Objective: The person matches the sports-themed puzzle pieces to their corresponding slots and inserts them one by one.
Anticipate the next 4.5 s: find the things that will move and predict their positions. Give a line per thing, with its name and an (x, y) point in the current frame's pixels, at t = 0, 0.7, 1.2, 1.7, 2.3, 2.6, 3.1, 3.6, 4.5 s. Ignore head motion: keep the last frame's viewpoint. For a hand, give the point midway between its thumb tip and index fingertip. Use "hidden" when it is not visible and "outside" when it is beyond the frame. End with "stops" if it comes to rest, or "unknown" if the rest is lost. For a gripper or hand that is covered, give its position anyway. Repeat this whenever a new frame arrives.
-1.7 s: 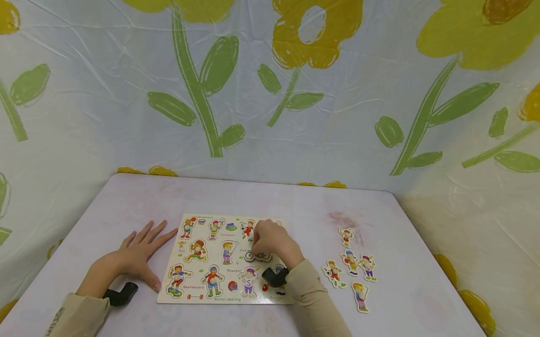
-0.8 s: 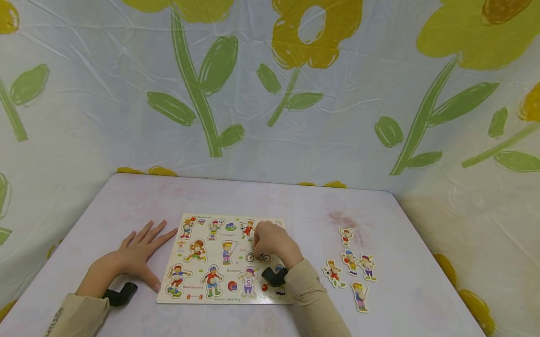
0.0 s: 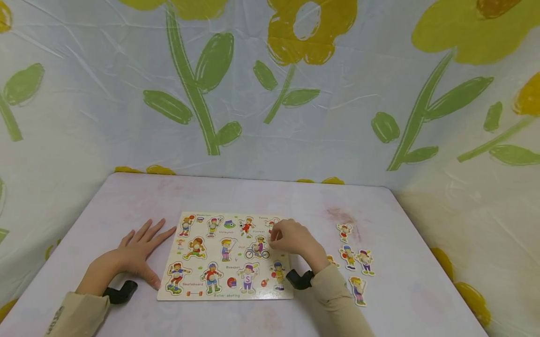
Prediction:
soccer player puzzle piece: (332, 265) (332, 265) (332, 265) (332, 269) (331, 269) (331, 270) (328, 265) (319, 257) (295, 241)
right hand: (281, 244) (317, 245) (337, 258) (343, 268) (343, 268) (343, 269) (341, 263) (332, 255) (307, 237)

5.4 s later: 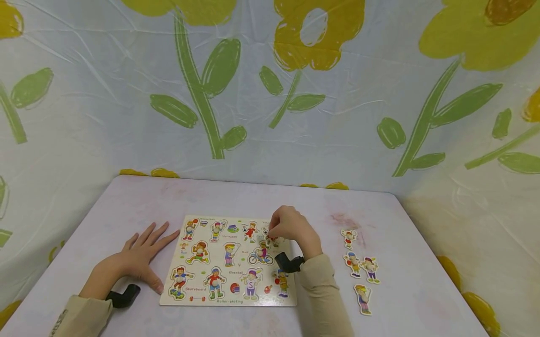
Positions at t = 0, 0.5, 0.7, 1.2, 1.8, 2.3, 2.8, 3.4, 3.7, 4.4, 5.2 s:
soccer player puzzle piece: (271, 236) (257, 235) (253, 234) stops
right hand: (280, 234) (268, 231) (263, 231) (261, 229) (259, 230) (259, 231) (259, 229) (260, 228) (261, 226) (273, 222) (294, 224)

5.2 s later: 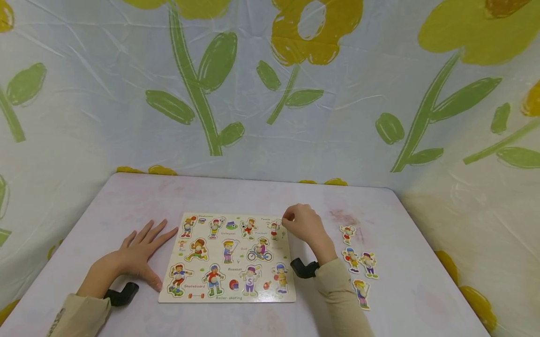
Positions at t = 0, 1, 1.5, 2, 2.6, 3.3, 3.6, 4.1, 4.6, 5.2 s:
right hand: (293, 221) (321, 223) (340, 224) (353, 229) (360, 232) (357, 234) (357, 235) (356, 235) (354, 233) (351, 230)

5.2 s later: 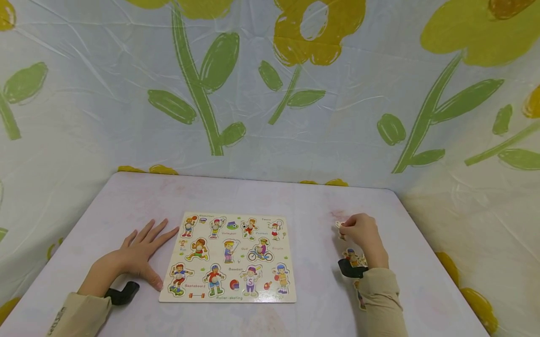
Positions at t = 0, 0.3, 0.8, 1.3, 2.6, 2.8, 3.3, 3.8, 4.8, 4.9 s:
tennis player puzzle piece with red skirt: (342, 230) (339, 229) (331, 226) (323, 223) (292, 216) (286, 218) (277, 226) stops
right hand: (352, 231) (348, 229) (341, 226) (334, 224) (300, 215) (297, 217) (288, 225) (283, 228) stops

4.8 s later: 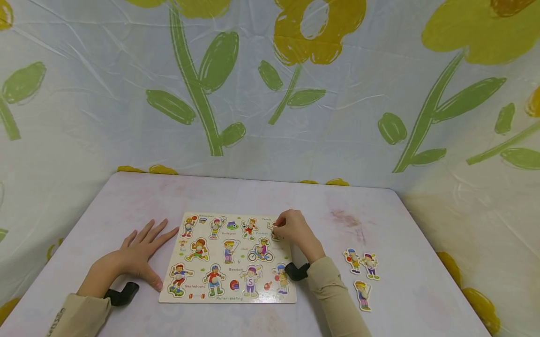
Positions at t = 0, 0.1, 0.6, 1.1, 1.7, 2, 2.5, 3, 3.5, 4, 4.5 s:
right hand: (284, 230) (283, 230) (283, 230) (283, 230) (285, 229) (288, 228) (303, 228) (321, 232) (340, 234) (357, 246) (361, 259)

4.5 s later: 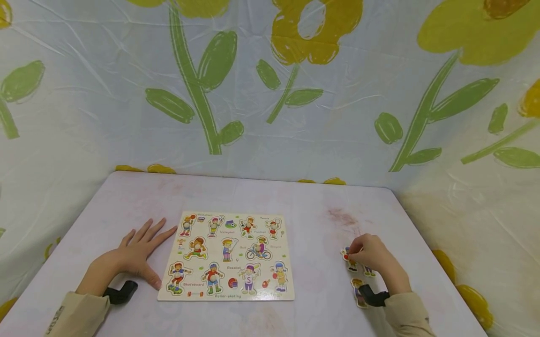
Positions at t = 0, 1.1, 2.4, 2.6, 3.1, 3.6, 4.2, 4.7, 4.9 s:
blue-capped table tennis player puzzle piece: (350, 258) (350, 258) (326, 246) (323, 247) (312, 251) (301, 257) (287, 268) (281, 275) (280, 276)
right hand: (358, 257) (358, 257) (336, 247) (333, 247) (322, 251) (310, 257) (297, 266) (291, 273) (290, 275)

